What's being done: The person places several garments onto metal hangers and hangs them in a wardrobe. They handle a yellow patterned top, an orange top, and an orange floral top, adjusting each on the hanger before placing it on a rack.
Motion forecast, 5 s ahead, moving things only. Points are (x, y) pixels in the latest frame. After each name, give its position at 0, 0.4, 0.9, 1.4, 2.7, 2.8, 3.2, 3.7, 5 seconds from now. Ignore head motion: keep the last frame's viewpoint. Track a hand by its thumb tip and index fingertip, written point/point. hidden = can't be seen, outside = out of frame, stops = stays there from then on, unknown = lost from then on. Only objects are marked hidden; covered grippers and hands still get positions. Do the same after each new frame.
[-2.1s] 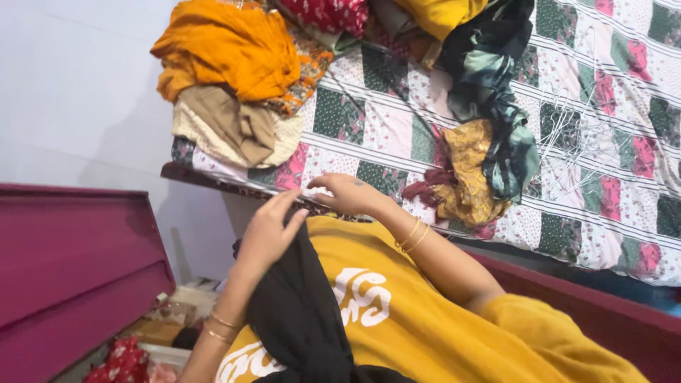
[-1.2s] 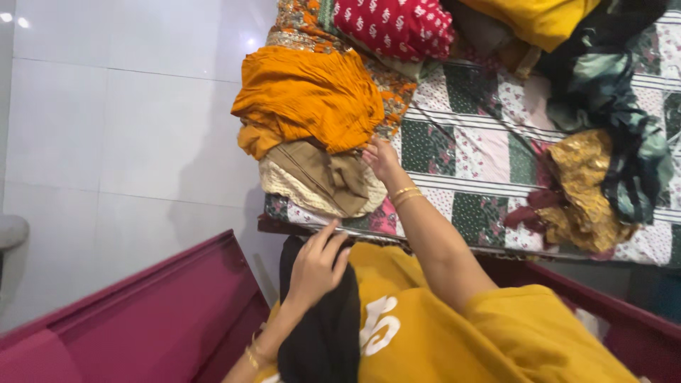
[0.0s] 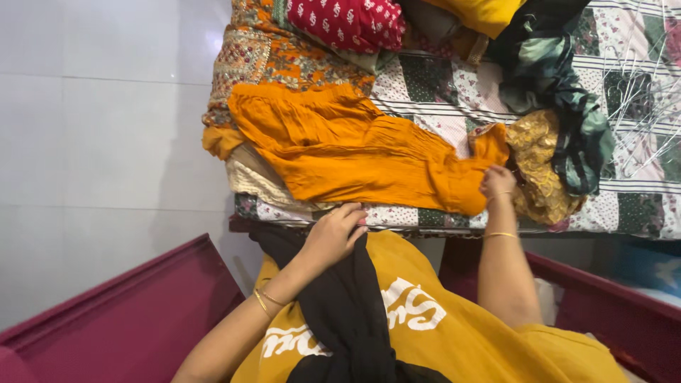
orange trousers: (356, 152) (360, 150) (354, 152) (422, 167) (448, 172) (454, 155) (286, 189) (391, 161) (430, 167)
left hand: (362, 227)/(362, 211) (367, 239)/(366, 222) (338, 268)/(332, 254) (319, 216)/(319, 189) (404, 120)/(411, 86) (402, 125)/(402, 82) (214, 187)/(206, 154) (378, 146)/(386, 123) (424, 174)/(422, 154)
right hand: (482, 164)/(485, 157) (400, 152)/(404, 146) (328, 99)/(347, 86) (333, 198)/(325, 192) (359, 228)/(355, 220) (359, 219)/(353, 210) (367, 217)/(359, 216) (527, 159)/(527, 158) (621, 132)/(628, 128)

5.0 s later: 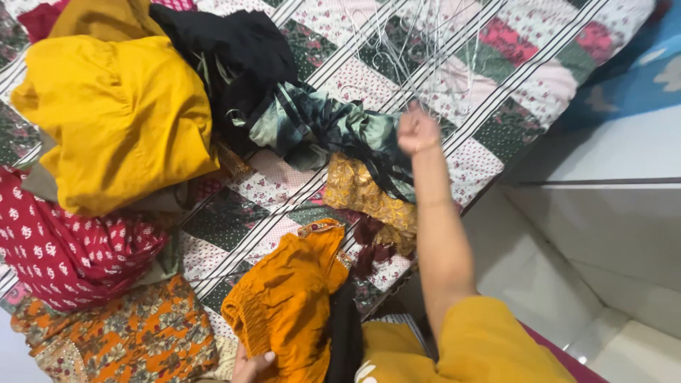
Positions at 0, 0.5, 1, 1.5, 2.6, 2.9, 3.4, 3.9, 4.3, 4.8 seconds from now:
orange trousers: (287, 303) outside outside outside outside outside outside outside outside outside
metal wire hanger: hidden (184, 277) outside outside outside outside outside outside (224, 381) (244, 267)
left hand: (268, 357)/(260, 318) outside/(191, 372) outside outside (236, 370)/(232, 345) (247, 371)/(238, 346) outside outside (234, 379)/(229, 357) outside
right hand: (408, 106)/(409, 99) (289, 318)/(266, 306) outside outside outside outside (238, 375)/(233, 358) (233, 350)/(232, 357) (209, 377)/outside (272, 270)/(262, 276)

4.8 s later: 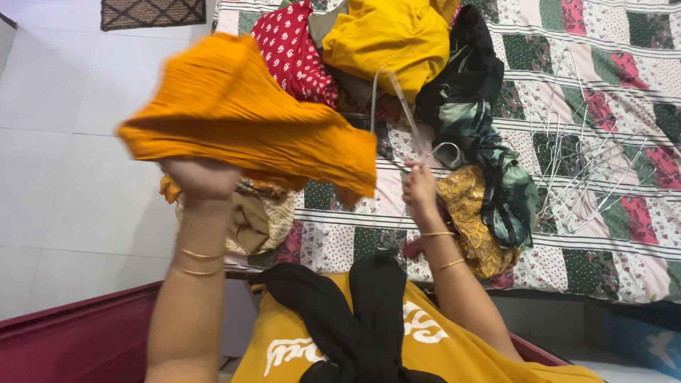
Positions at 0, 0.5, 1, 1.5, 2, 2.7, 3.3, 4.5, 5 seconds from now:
orange trousers: (245, 119) (166, 122) (242, 162) (291, 178) (298, 156) (301, 176) (322, 202) (336, 190) (360, 172)
metal wire hanger: (404, 149) (430, 173) (374, 119) (379, 119) (388, 126) (332, 180) (365, 202) (324, 163) (289, 179)
left hand: (147, 124)/(189, 84) (9, 139)/(47, 85) (229, 156)/(241, 135) (286, 198)/(284, 175) (263, 205)/(283, 147) (337, 192)/(339, 186) (359, 252)/(351, 214) (311, 170)/(318, 162) (274, 169)/(280, 156)
right hand: (414, 166)/(405, 165) (434, 167)/(427, 165) (381, 137)/(376, 122) (355, 125)/(362, 124) (376, 115)/(381, 116) (318, 160)/(330, 134) (347, 178)/(345, 162) (339, 161)/(332, 155) (406, 127)/(376, 123)

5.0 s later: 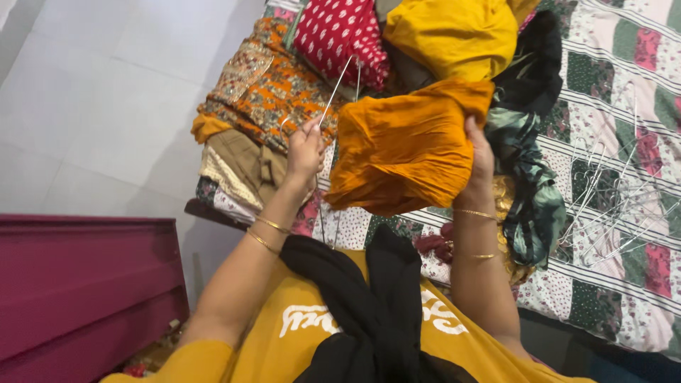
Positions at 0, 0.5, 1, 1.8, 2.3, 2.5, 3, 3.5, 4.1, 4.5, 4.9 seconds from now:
orange trousers: (406, 149) (376, 123) (348, 144) (282, 234) (136, 186) (116, 171) (69, 140) (71, 115) (91, 110) (92, 119) (83, 145)
metal wire hanger: (328, 144) (336, 168) (301, 129) (269, 183) (112, 183) (74, 159) (40, 138) (40, 110) (62, 103) (55, 115) (43, 148)
orange floral top: (268, 90) (268, 90) (268, 90) (268, 90) (268, 90) (268, 90) (163, 25) outside (345, 134) (338, 144) (338, 144)
yellow-orange scarf with lace trim: (209, 127) (209, 127) (209, 127) (209, 127) (209, 127) (209, 127) (209, 127) (209, 127) (209, 127) (209, 127) (252, 92)
left hand: (317, 129)/(324, 118) (334, 128)/(344, 119) (282, 102)/(298, 89) (258, 184)/(267, 164) (127, 177)/(132, 173) (95, 169)/(96, 170) (43, 132)/(54, 138) (40, 103)/(56, 111) (67, 97)/(78, 104) (56, 115)/(65, 120) (44, 148)/(56, 153)
right hand: (468, 113)/(437, 102) (408, 82)/(375, 74) (427, 154)/(420, 145) (298, 204)/(297, 186) (328, 152)/(332, 156) (320, 136)/(323, 145) (290, 92)/(294, 93) outside (416, 183)/(420, 193) (286, 143)/(310, 127) (253, 111)/(256, 103)

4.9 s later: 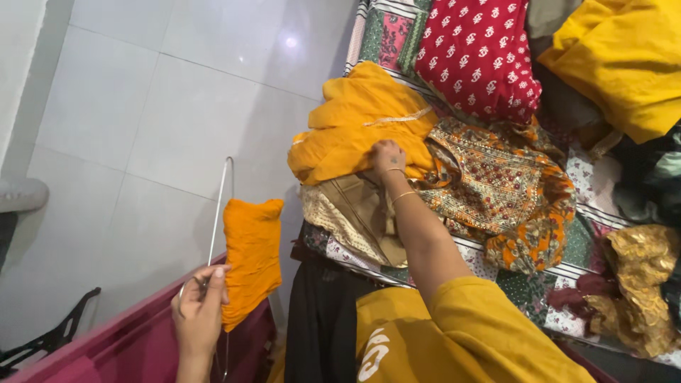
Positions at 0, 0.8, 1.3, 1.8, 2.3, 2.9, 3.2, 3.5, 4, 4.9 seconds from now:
orange trousers: (251, 255) (370, 212) (428, 209) (565, 251) (592, 354) (564, 353) (563, 342) (570, 346) (591, 357) (574, 263)
metal wire hanger: (216, 268) (354, 207) (482, 199) (541, 236) (633, 294) (579, 309) (598, 299) (592, 300) (601, 307) (571, 227)
yellow-orange scarf with lace trim: (364, 126) (584, 225) outside outside (613, 279) (634, 305) (677, 307) (645, 298) (647, 301) outside
left hand: (219, 271)/(226, 269) (372, 204)/(365, 206) (502, 199)/(498, 202) (618, 283)/(640, 259) (657, 301)/(678, 261) (644, 268)/(644, 253) (665, 280)/(647, 222) (662, 273)/(651, 211) (675, 297)/(667, 229) (608, 205)/(585, 203)
right hand: (371, 151)/(373, 142) outside outside outside (661, 263)/(625, 239) outside outside outside outside outside

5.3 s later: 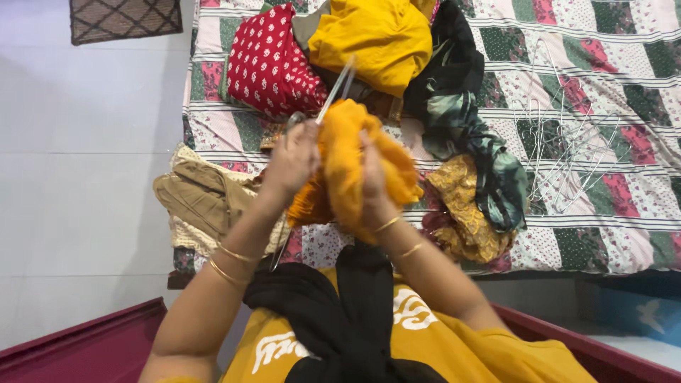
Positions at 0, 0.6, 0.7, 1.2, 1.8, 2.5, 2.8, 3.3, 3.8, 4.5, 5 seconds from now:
metal wire hanger: (311, 144) (324, 166) (317, 164) (302, 146) (291, 166) (201, 175) (184, 189) (188, 182) (187, 182) (230, 162) (283, 197)
orange floral top: (277, 136) (277, 136) (277, 136) (277, 136) (277, 136) (277, 136) (335, 154) (366, 131) (419, 128) (312, 203) (310, 214)
yellow-orange scarf with lace trim: (362, 165) (309, 172) (332, 195) (314, 192) (301, 209) (249, 187) (231, 198) (237, 195) (232, 195) (239, 181) (232, 252)
left hand: (313, 123)/(326, 132) (329, 156)/(325, 150) (313, 151)/(319, 154) (300, 131)/(304, 141) (288, 146)/(300, 158) (184, 161)/(205, 170) (170, 176)/(189, 184) (171, 168)/(191, 175) (175, 167)/(195, 173) (222, 154)/(242, 160) (273, 195)/(290, 194)
right hand: (365, 127)/(335, 122) (226, 160)/(237, 151) (231, 176)/(236, 162) (345, 144)/(354, 138) (330, 152)/(330, 145) (387, 189)/(388, 198) (385, 194)/(377, 205) (443, 148)/(437, 147) (447, 114)/(424, 110) (354, 204)/(333, 198) (321, 204)/(322, 203)

